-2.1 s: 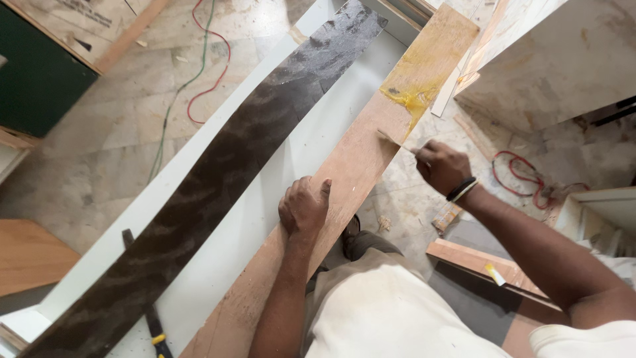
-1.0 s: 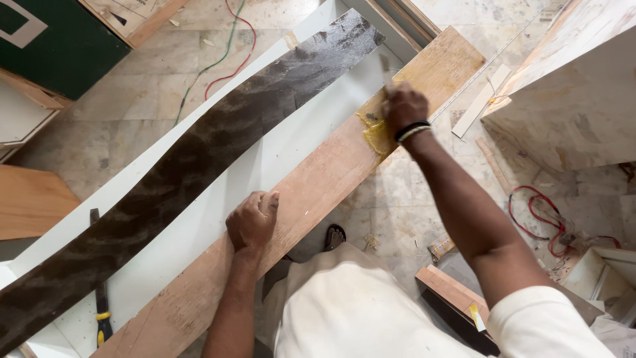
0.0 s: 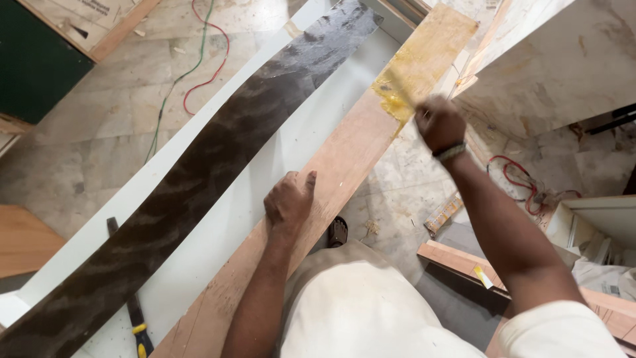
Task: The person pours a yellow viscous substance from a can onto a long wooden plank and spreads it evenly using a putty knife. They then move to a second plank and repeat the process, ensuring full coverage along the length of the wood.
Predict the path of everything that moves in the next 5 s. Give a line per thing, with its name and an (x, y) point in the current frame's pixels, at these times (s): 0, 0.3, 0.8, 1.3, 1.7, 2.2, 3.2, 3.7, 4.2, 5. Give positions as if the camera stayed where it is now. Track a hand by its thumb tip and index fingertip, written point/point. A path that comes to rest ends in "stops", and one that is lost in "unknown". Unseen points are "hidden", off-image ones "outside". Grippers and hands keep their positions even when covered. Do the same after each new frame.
flat glue spreader strip: (407, 96) (413, 82) (378, 91) (391, 143) (426, 89) (377, 133) (374, 86) (368, 132) (391, 191) (432, 38)
left hand: (316, 175)/(297, 181) (318, 178)/(299, 183) (319, 176)/(301, 181) (319, 176)/(302, 177) (319, 177)/(303, 178) (319, 174)/(301, 174) (322, 173)/(300, 174) (320, 170)/(300, 170) stops
right hand: (420, 108)/(418, 110) (418, 92)/(419, 92) (390, 105)/(388, 98) (400, 157)/(396, 151) (433, 102)/(431, 98) (388, 146)/(385, 141) (376, 92)/(376, 95) (379, 144)/(377, 142) (399, 199)/(396, 193) (442, 35)/(438, 34)

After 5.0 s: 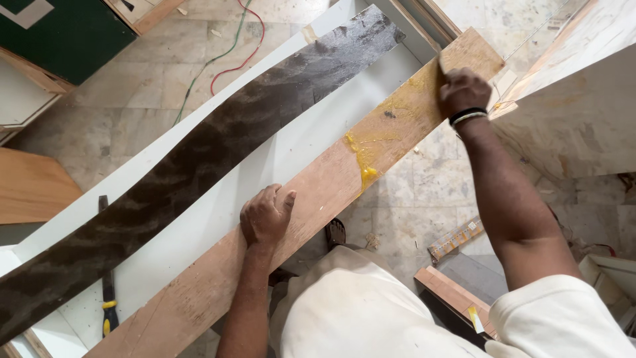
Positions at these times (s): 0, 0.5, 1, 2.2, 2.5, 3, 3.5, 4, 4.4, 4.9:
flat glue spreader strip: (441, 82) (395, 83) (391, 166) (339, 175) (358, 209) (426, 119) (367, 147) (362, 130) (328, 138) (322, 203)
left hand: (295, 193)/(278, 188) (293, 189)/(277, 187) (292, 187)/(276, 184) (295, 186)/(276, 179) (296, 191)/(277, 178) (248, 237)/(219, 218) (254, 231)/(230, 217) stops
right hand: (452, 80)/(448, 79) (406, 104)/(402, 95) (406, 178)/(403, 173) (343, 189)/(344, 187) (368, 225)/(365, 218) (425, 137)/(429, 132) (376, 158)/(374, 153) (367, 145)/(368, 139) (331, 153)/(330, 148) (331, 219)/(331, 216)

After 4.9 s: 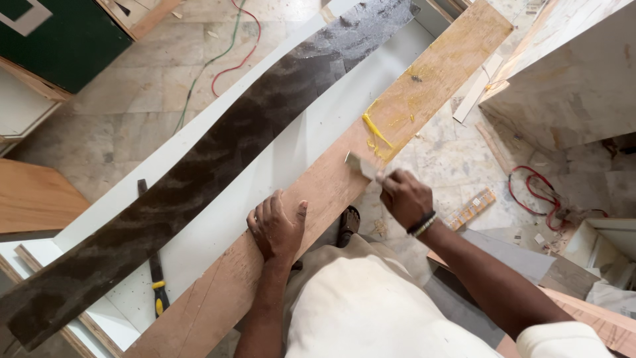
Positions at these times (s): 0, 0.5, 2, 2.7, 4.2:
flat glue spreader strip: (370, 170) (424, 97) (415, 111) (317, 164) (430, 173)
left hand: (307, 202)/(279, 193) (313, 203)/(285, 192) (303, 205)/(279, 198) (285, 205)/(267, 192) (264, 165)/(238, 147)
right hand: (380, 184)/(379, 181) (431, 113)/(430, 108) (422, 125)/(421, 121) (333, 170)/(327, 167) (444, 171)/(437, 158)

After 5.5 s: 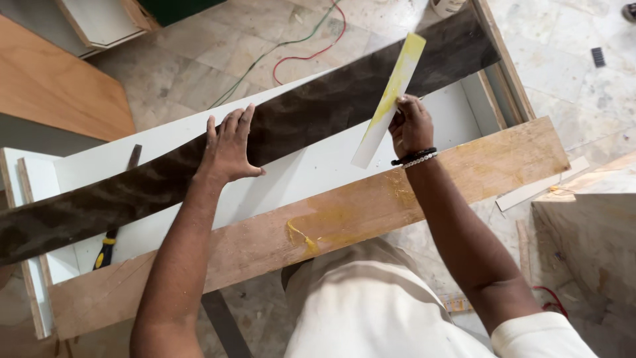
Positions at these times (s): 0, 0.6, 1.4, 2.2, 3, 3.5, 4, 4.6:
flat glue spreader strip: (389, 99) (344, 54) (347, 50) (458, 78) (254, 242) (219, 313) (232, 334) (173, 339)
long dark laminate strip: (260, 137) (249, 126) (255, 124) (317, 135) (268, 141) stops
small open adhesive can: hidden (299, 128) (329, 145) (269, 202) (223, 225) (189, 276) (162, 294) (145, 275)
left hand: (265, 176)/(248, 104) (297, 155)/(277, 140) (338, 169)/(320, 127) (292, 210)/(248, 184) (247, 245)/(221, 217) (207, 293)/(180, 268) (174, 314)/(148, 274) (149, 302)/(137, 253)
right hand: (403, 99)/(401, 100) (362, 33)/(360, 37) (364, 28)/(361, 31) (470, 85)/(467, 84) (254, 241)/(253, 232) (219, 302)/(219, 290) (238, 338)/(233, 325) outside/(183, 339)

